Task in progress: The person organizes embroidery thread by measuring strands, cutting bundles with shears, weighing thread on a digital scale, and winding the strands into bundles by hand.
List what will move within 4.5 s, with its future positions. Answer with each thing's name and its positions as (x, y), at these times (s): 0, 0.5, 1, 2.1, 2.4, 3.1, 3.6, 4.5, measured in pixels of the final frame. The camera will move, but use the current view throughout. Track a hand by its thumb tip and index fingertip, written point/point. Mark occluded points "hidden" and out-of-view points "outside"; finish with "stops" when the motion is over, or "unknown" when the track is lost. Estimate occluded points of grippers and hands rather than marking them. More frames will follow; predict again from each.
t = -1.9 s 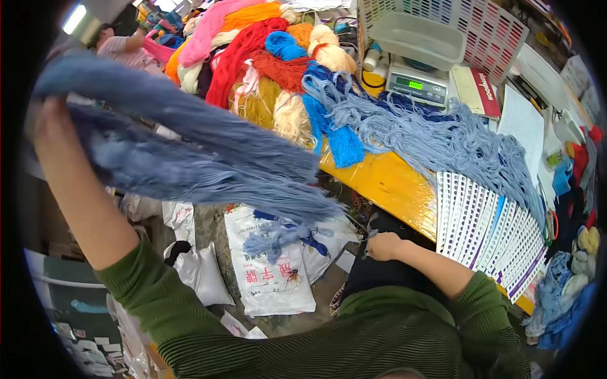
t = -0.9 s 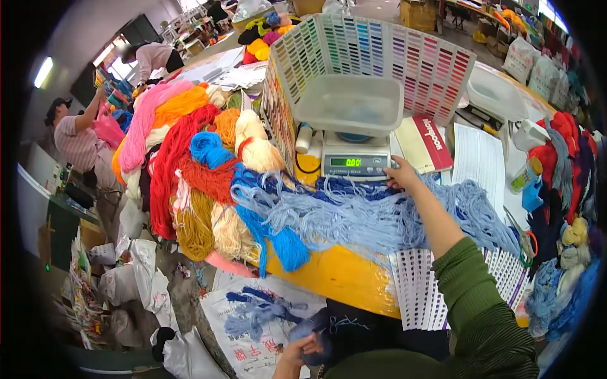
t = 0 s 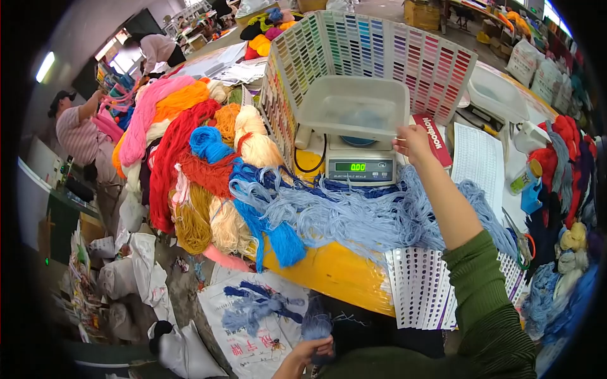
large blue-grey thread hank: (318, 327) (314, 336) (258, 352) (139, 327) (157, 358) (326, 340) (321, 336) (321, 353)
clear plastic tray: (354, 107) (363, 117) stops
left hand: (329, 337)/(321, 346) (324, 343)/(316, 351) (221, 360)/(239, 347) unknown
right hand: (400, 126)/(403, 128) (417, 128)/(416, 125) (416, 167)/(417, 160) (320, 344)/(313, 338) (330, 342)/(327, 336) (350, 335)/(350, 340) (349, 334)/(348, 343) (356, 341)/(343, 344)

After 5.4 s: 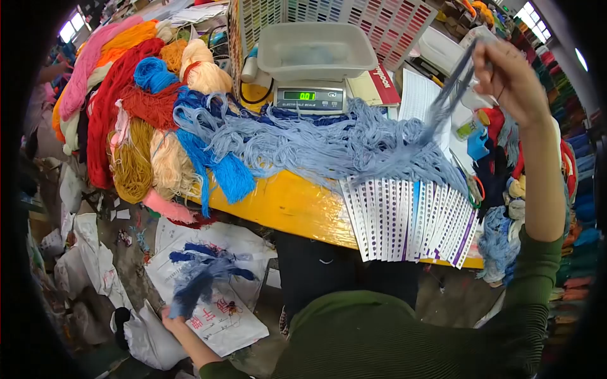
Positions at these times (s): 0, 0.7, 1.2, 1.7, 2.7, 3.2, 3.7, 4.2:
large blue-grey thread hank: (193, 287) (242, 283) (254, 269) (290, 262) (235, 238) (283, 241) (260, 277) (271, 287)
small bunch of blue-grey strands: (441, 109) (372, 13) (349, 50) (349, 50) (349, 50) (349, 50) (348, 50) (287, 237)
left hand: (162, 306)/(163, 301) (204, 299)/(209, 290) (231, 300)/(238, 293) (280, 287)/(291, 280) (239, 243)/(247, 234) (292, 249)/(304, 242) (228, 319)/(238, 322) (269, 278)/(277, 290)
right hand: (496, 46)/(482, 46) outside (385, 108)/(385, 100) (372, 134)/(370, 121) (347, 198)/(343, 189) (344, 181)/(339, 180) (325, 104)/(328, 100) (300, 234)/(301, 234)

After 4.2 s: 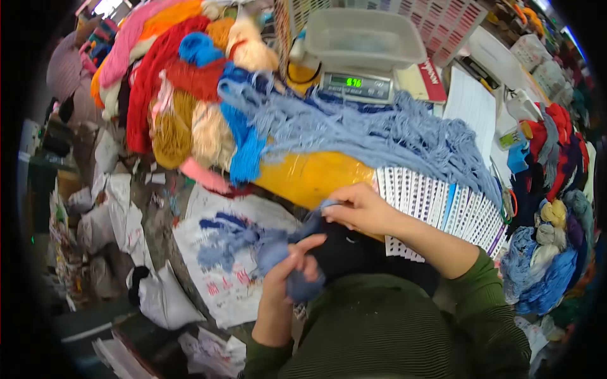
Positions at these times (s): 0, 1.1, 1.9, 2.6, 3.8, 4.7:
large blue-grey thread hank: (289, 263) (338, 246) (281, 245) (215, 297) (257, 267) (315, 216)
small bunch of blue-grey strands: hidden (363, 227) (369, 208) (380, 79) (393, 17) (383, 42)
left hand: (289, 254)/(295, 268) (348, 237)/(368, 219) (225, 238)/(225, 252) (203, 298)/(205, 300) (256, 277)/(268, 271) (332, 203)/(345, 190)
right hand: (327, 217)/(329, 217) (382, 229)/(376, 232) (407, 186)/(403, 194) outside outside (360, 197)/(356, 199)

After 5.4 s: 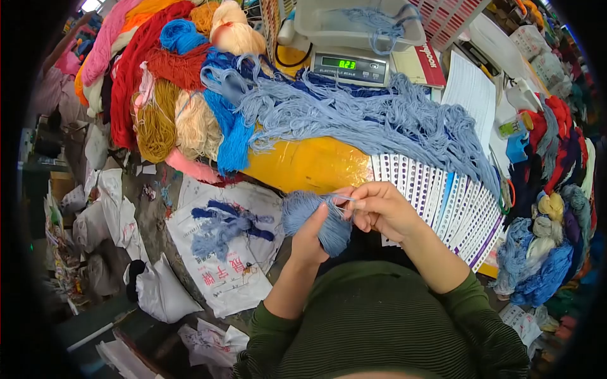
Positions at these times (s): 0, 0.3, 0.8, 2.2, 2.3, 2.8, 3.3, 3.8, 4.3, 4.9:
large blue-grey thread hank: (316, 221) (315, 225) (318, 232) (258, 290) (255, 290) (255, 243) (251, 254) (227, 271) (272, 269) (296, 247)
small bunch of blue-grey strands: (379, 24) (379, 24) (379, 24) (379, 24) (379, 24) (379, 24) (377, 23) (266, 202) (301, 240) hidden
left hand: (323, 205)/(348, 193) (316, 207)/(348, 196) (324, 215)/(350, 201) (226, 297)/(229, 304) (231, 289)/(233, 296) (232, 272)/(239, 275) (224, 287)/(231, 292) (210, 273)/(219, 281) (249, 252)/(259, 263) (314, 238)/(328, 208)
right hand: (359, 201)/(352, 205) (357, 208)/(352, 210) (356, 223)/(351, 223) unknown

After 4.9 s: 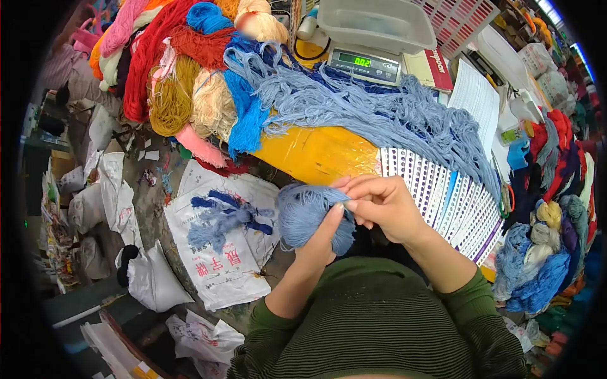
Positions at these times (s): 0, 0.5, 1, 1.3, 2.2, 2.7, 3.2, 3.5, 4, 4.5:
large blue-grey thread hank: (311, 216) (314, 211) (273, 221) (252, 228) (249, 263) (240, 229) (247, 228) (301, 187) (318, 186) (311, 186)
small bunch of blue-grey strands: hidden (344, 192) (357, 182) (386, 129) outside outside (386, 28) stops
left hand: (331, 207)/(343, 183) (333, 200)/(348, 185) (233, 211)/(232, 222) (181, 265)/(183, 269) (202, 276)/(204, 277) (210, 261)/(215, 262) (239, 223)/(249, 213) (313, 173)/(323, 169) (336, 176)/(349, 164) (327, 172)/(340, 165)
right hand: (352, 203)/(346, 201) (355, 200)/(347, 197) (401, 161)/(400, 169) (473, 60)/(475, 64) unknown

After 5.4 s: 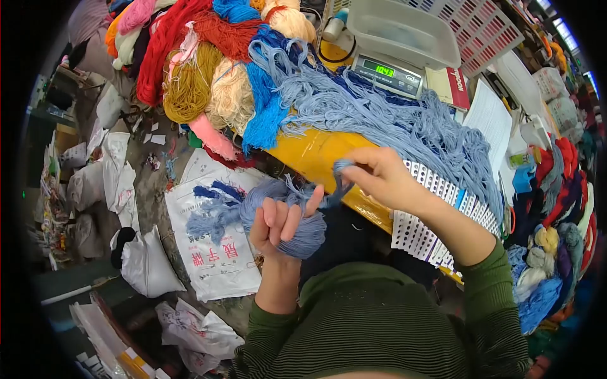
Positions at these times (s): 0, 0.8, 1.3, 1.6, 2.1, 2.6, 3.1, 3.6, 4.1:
large blue-grey thread hank: (285, 220) (327, 232) (353, 223) (353, 220) (349, 215) (256, 222) (204, 276) (257, 252) (291, 218)
small bunch of blue-grey strands: (334, 185) (366, 209) hidden hidden hidden hidden hidden hidden hidden
small bunch of blue-grey strands: hidden hidden hidden (392, 205) (391, 200) (406, 141) (406, 75) (413, 21) (420, 31)
left hand: (258, 206)/(269, 225) (305, 207)/(314, 229) (354, 211)/(394, 190) (367, 209)/(382, 190) (363, 202)/(377, 195) (182, 250)/(186, 249) (185, 288)/(187, 288) (210, 268)/(212, 268) (287, 213)/(288, 216)
right hand: (344, 178)/(343, 177) (374, 223)/(371, 229) (382, 219)/(379, 217) (398, 213)/(392, 211) (397, 208)/(386, 210) (490, 93)/(487, 94) outside outside (408, 126)/(410, 114)

